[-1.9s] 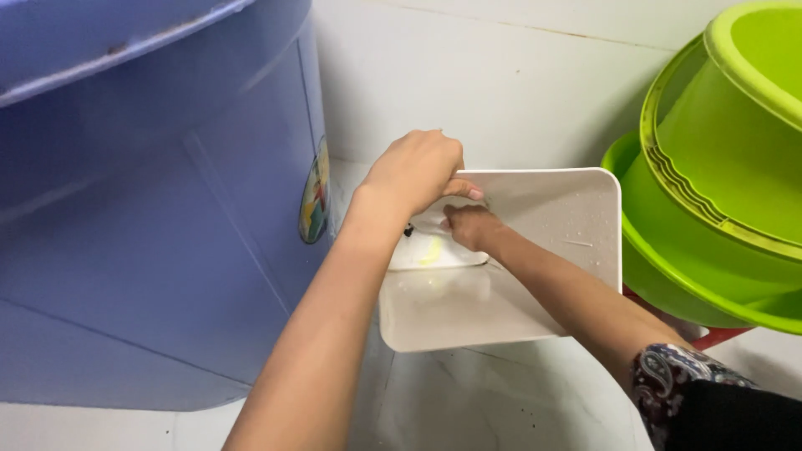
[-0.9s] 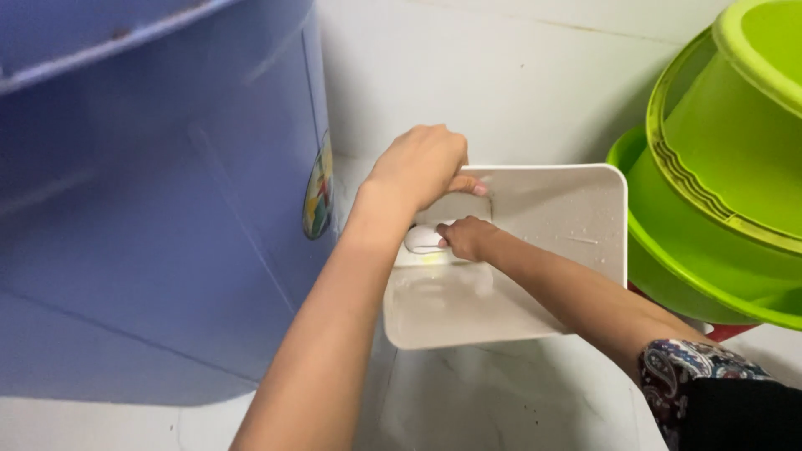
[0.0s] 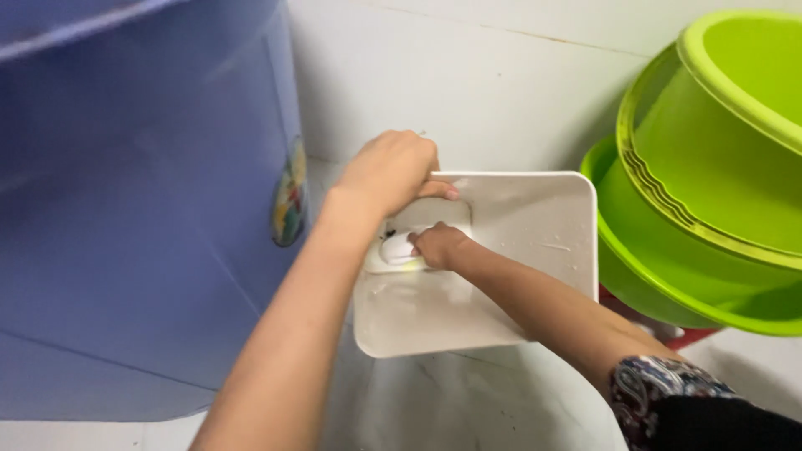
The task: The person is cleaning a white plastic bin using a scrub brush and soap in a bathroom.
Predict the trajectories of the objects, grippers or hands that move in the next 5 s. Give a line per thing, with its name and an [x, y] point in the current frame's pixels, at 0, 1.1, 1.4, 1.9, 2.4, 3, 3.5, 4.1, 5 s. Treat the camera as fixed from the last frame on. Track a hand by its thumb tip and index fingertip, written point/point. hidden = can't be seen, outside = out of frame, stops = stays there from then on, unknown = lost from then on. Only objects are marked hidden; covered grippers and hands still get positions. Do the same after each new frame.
white scrub brush: [409, 247] [416, 248] [422, 234] [415, 249] [416, 229] [412, 239] [416, 227] [427, 218] [417, 220]
left hand: [454, 203]/[411, 183] [459, 197]/[399, 188] [458, 199]/[395, 192] [463, 193]/[402, 186] [462, 191]/[398, 182] [465, 192]/[401, 183] [463, 195]/[401, 188] [464, 191]/[400, 182] [470, 194]/[409, 183]
right hand: [421, 249]/[412, 236] [419, 254]/[423, 247] [424, 234]/[427, 235] [422, 254]/[422, 247] [419, 226]/[424, 220] [422, 238]/[419, 231] [416, 230]/[426, 226] [427, 225]/[434, 220] [419, 229]/[426, 220]

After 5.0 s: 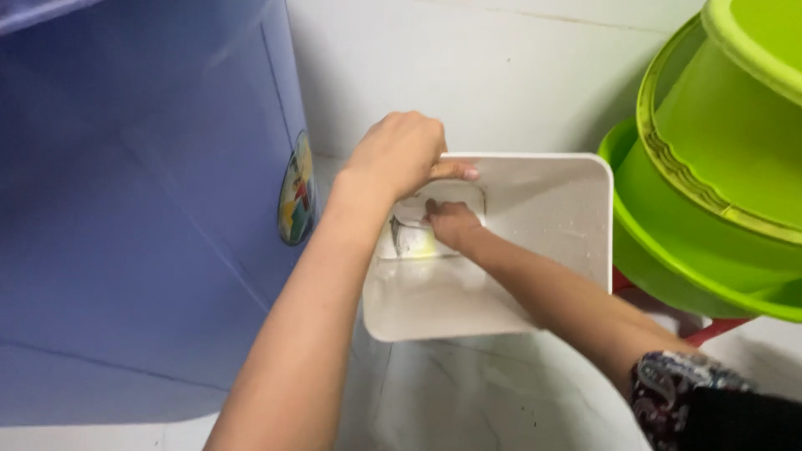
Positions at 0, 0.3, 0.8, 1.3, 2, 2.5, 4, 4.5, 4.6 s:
white scrub brush: [422, 213] [424, 205] [427, 232] [420, 228] [431, 238] [431, 221] [448, 227] [469, 233] [471, 232]
left hand: [477, 183]/[415, 172] [474, 181]/[416, 168] [479, 177]/[419, 165] [480, 176]/[418, 166] [478, 180]/[422, 161] [485, 180]/[427, 166] [481, 181]/[435, 160] [482, 182]/[435, 164] [482, 189]/[433, 166]
right hand: [424, 222]/[431, 213] [428, 221]/[426, 214] [439, 237]/[434, 230] [430, 230]/[432, 224] [444, 237]/[445, 228] [433, 225]/[433, 214] [449, 233]/[452, 230] [482, 237]/[481, 232] [480, 230]/[481, 225]

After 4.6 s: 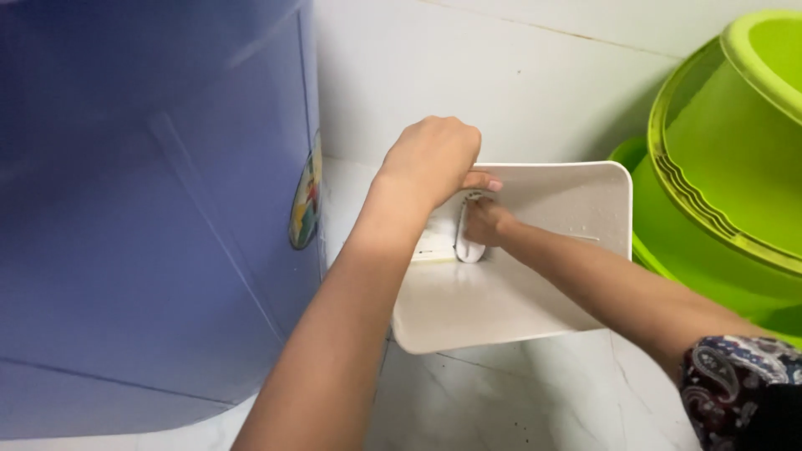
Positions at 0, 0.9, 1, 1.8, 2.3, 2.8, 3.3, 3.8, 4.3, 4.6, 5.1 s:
white scrub brush: [470, 233] [422, 251] [421, 251] [412, 246] [431, 234] [434, 230] [430, 235] [434, 209] [445, 209] [415, 232] [418, 234]
left hand: [494, 193]/[444, 168] [489, 180]/[444, 161] [495, 182]/[445, 162] [490, 178]/[444, 168] [494, 184]/[444, 161] [494, 186]/[442, 163] [495, 180]/[440, 164] [487, 182]/[436, 161] [489, 183]/[440, 156] [490, 178]/[440, 158] [492, 174]/[449, 157]
right hand: [479, 231]/[480, 226] [409, 238]/[402, 235] [413, 241]/[405, 234] [411, 240]/[404, 239] [436, 245]/[432, 224] [441, 230]/[443, 225] [444, 241]/[431, 227] [437, 206]/[444, 204] [456, 213]/[460, 211] [406, 218]/[404, 214] [402, 225]/[403, 221]

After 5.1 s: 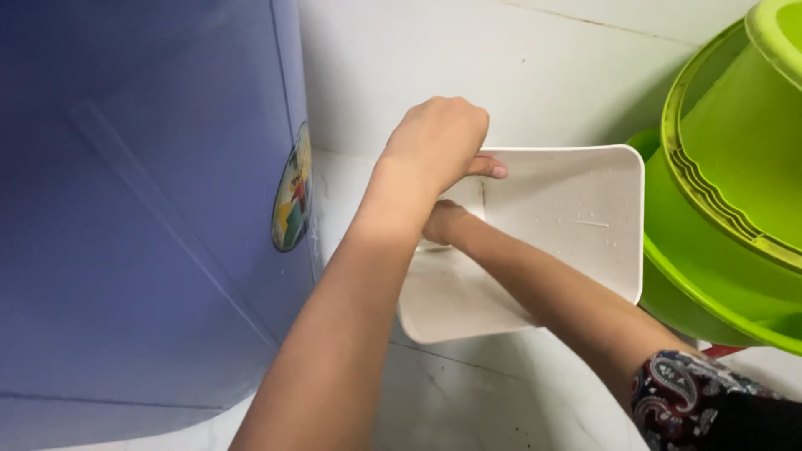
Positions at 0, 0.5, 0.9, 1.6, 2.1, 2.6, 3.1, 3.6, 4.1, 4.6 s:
white plastic bin: [511, 241] [504, 244] [507, 243] [503, 248] [502, 247] [504, 247] [503, 245] [503, 243] [515, 250] [527, 253]
white scrub brush: [419, 232] [422, 234] [427, 223] [402, 243] [404, 229] [433, 220] [413, 241] [461, 209] [495, 227] [512, 196]
left hand: [496, 171]/[451, 153] [493, 180]/[436, 158] [496, 176]/[442, 156] [504, 179]/[436, 166] [499, 178]/[436, 166] [494, 181]/[443, 166] [482, 169]/[447, 158] [494, 180]/[440, 157] [505, 184]/[459, 164] [505, 184]/[467, 165]
right hand: [403, 223]/[404, 219] [430, 230]/[425, 226] [437, 223]/[420, 218] [411, 251]/[410, 244] [402, 211]/[399, 201] [444, 218]/[435, 210] [427, 230]/[426, 210] [461, 213]/[464, 217] [468, 223]/[468, 207] [462, 190]/[463, 172]

